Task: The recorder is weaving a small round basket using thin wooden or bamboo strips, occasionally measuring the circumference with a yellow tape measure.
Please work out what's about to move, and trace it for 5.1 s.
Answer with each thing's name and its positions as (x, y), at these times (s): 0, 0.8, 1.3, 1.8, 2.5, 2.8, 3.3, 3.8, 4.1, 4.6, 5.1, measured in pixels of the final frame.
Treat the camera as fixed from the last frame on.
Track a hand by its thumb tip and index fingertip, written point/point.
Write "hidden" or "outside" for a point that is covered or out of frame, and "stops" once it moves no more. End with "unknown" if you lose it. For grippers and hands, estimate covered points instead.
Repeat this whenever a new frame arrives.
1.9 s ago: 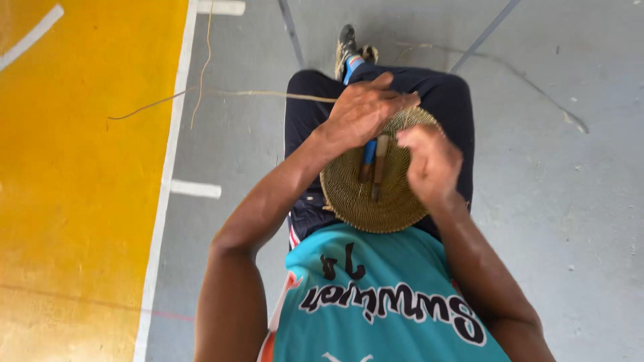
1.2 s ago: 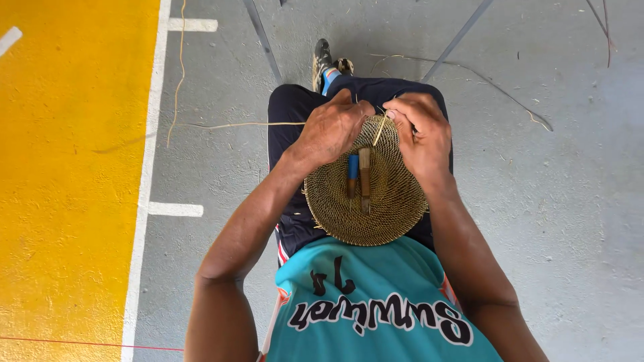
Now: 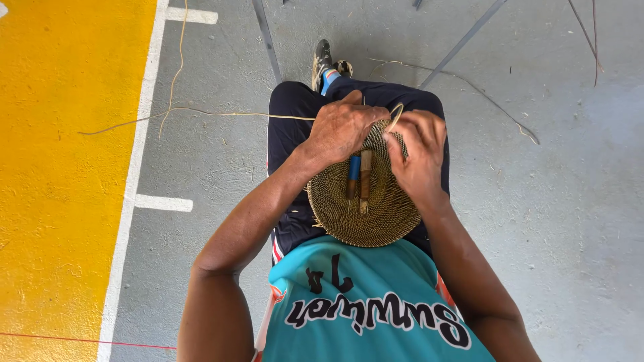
long thin core reed: (201, 112) (200, 116) (211, 114) (197, 93) (217, 103) (180, 81) (210, 111) (209, 107) (187, 104) (201, 112) (213, 100)
short pale weaving strip: (397, 113) (385, 96) (394, 152) (404, 126) (402, 129) (393, 127) (397, 121) (402, 125) (403, 107) (383, 119) (374, 123)
left hand: (375, 122)/(385, 116) (374, 124)/(386, 113) (369, 129)/(383, 115) (370, 121)/(374, 112) (366, 119)/(373, 113) (368, 118)/(375, 113) (373, 120)/(371, 114) (370, 121)/(374, 120) (372, 119)/(371, 116) stops
right hand: (389, 132)/(394, 124) (389, 131)/(389, 126) (398, 181)/(396, 179) (397, 109)/(398, 101) (390, 114)/(388, 112) (388, 117)/(385, 119) (390, 133)/(387, 123) (395, 135)/(395, 126) (381, 142)/(386, 133) (376, 163)/(374, 161) (411, 173)/(416, 165)

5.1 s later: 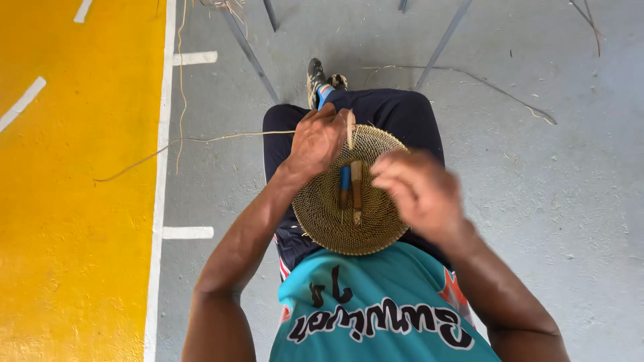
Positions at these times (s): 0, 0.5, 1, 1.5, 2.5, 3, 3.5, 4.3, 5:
long thin core reed: (196, 140) (252, 63) (220, 115) (203, 111) (164, 113) (209, 111) (183, 131) (175, 130) (168, 128)
short pale weaving strip: (350, 131) (370, 166) (374, 169) (372, 169) (363, 168) (365, 170) (363, 166) (398, 114) (388, 133)
left hand: (351, 126)/(343, 127) (378, 149)/(385, 135) (357, 140)/(352, 134) (358, 142)/(346, 139) (373, 146)/(357, 139) (364, 143)/(363, 134) (352, 146)/(358, 137) (352, 143)/(357, 134) (352, 138)/(356, 131)
right hand: (384, 174)/(386, 166) (389, 157)/(400, 140) (391, 155)/(396, 143) (386, 150)/(390, 140) (383, 149)/(387, 142) (387, 153)/(388, 141) (383, 147)/(384, 139) (404, 102)/(405, 95) (383, 121)/(385, 117)

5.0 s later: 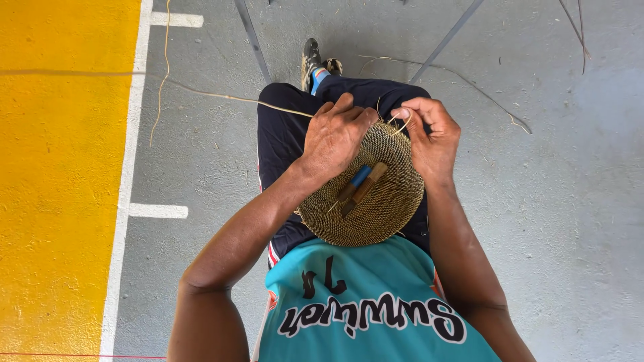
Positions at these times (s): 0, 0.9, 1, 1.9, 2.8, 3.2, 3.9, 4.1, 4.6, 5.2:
long thin core reed: (166, 79) (177, 73) (181, 64) (157, 80) (172, 88) (155, 81) (167, 84) (159, 84) (168, 91) (153, 99)
short pale weaving strip: (404, 123) (397, 116) (393, 118) (392, 123) (396, 125) (395, 125) (391, 123) (391, 122) (384, 113) (372, 134)
left hand: (364, 123)/(370, 116) (368, 122)/(369, 118) (370, 123)/(368, 118) (367, 124)/(366, 120) (369, 124)/(367, 120) (368, 125)/(367, 119) (370, 125)/(366, 121) (369, 125)/(366, 121) (363, 121)/(359, 121) (366, 123)/(354, 121)
right hand: (400, 110)/(404, 105) (382, 134)/(384, 129) (386, 138)/(384, 136) (392, 111)/(393, 103) (391, 114)/(393, 110) (388, 114)/(389, 111) (383, 119)/(381, 120) (384, 117)/(381, 117) (371, 128)/(377, 123) (382, 155)/(379, 148)

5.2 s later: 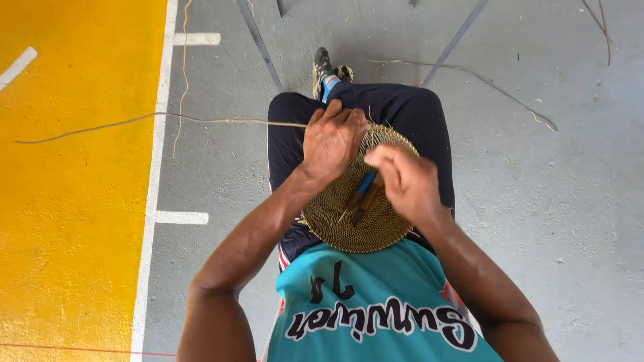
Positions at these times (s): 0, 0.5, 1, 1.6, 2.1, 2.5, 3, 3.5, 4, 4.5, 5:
blue-handled awl: (361, 189) (361, 189) (361, 189) (361, 189) (361, 189) (361, 189) (361, 189) (360, 182) (358, 175) (355, 174) (352, 176)
long thin core reed: (164, 114) (173, 117) (166, 111) (168, 113) (168, 114) (173, 115) (173, 115) (171, 113) (182, 137) (173, 129) (167, 139)
short pale weaving strip: (371, 137) (372, 121) (370, 124) (372, 126) (373, 126) (374, 126) (373, 127) (374, 119) stops
left hand: (368, 126)/(356, 124) (358, 125)/(363, 114) (363, 124)/(363, 117) (364, 125)/(362, 118) (363, 124)/(362, 118) (364, 125)/(363, 118) (365, 126)/(361, 120) (354, 123)/(350, 121) (349, 129)/(344, 116) (354, 130)/(344, 119) (352, 129)/(343, 122)
right hand: (383, 157)/(379, 150) (379, 109)/(380, 100) (375, 116)/(378, 112) (376, 118)/(378, 113) (377, 117)/(379, 113) (377, 117)/(379, 112) (374, 120)/(376, 114) (427, 131)/(422, 129) (366, 188)/(364, 173) (356, 165)/(356, 151) (352, 167)/(357, 153)

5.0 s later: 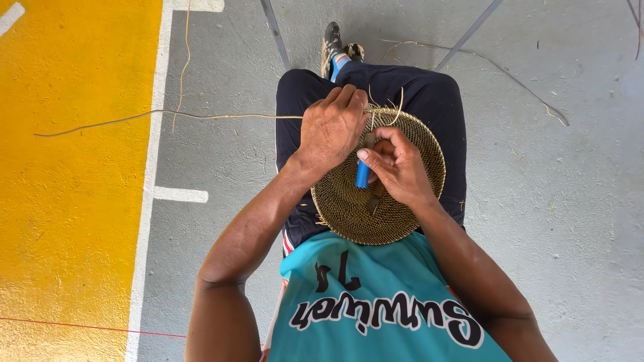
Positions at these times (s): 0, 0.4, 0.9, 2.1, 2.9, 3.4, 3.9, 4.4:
blue-handled awl: (364, 163) (370, 166) (368, 164) (376, 167) (376, 205) stops
long thin core reed: (169, 112) (176, 121) (168, 114) (173, 109) (203, 77) (185, 50) (183, 62) (197, 62)
short pale weaving strip: (399, 108) (399, 108) (399, 108) (399, 108) (432, 152) (418, 157) (415, 158) (399, 159)
left hand: (366, 113)/(356, 104) (368, 115)/(359, 106) (364, 116)/(359, 108) (364, 117)/(368, 108) (387, 129)/(394, 111) (387, 129)/(377, 118) (395, 132)/(383, 123) (397, 131)/(386, 125)
right hand: (363, 153)/(369, 139) (367, 153)/(371, 140) (368, 150)/(368, 141) (370, 154)/(370, 142) (408, 132)/(415, 125) (404, 139)/(410, 134) (409, 134)/(417, 133) (407, 133)/(418, 134)

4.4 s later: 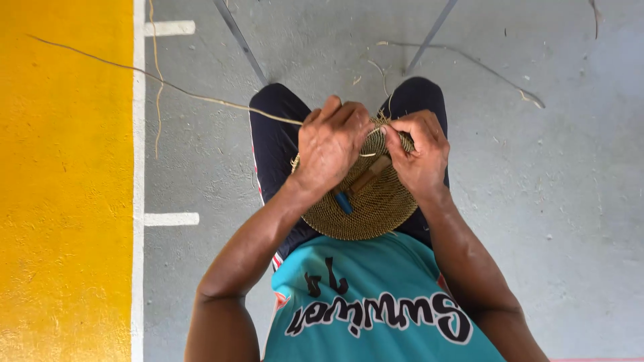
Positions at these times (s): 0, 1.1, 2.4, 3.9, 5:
long thin core reed: (166, 83) (154, 111) (151, 84) (144, 98) (148, 101)
short pale weaving strip: (368, 154) (388, 111) (385, 117) (379, 117) (376, 111)
right hand: (382, 127)/(393, 126) (391, 97)/(390, 89) (386, 127)/(384, 105) (381, 107)/(381, 109) (374, 106)/(372, 98)

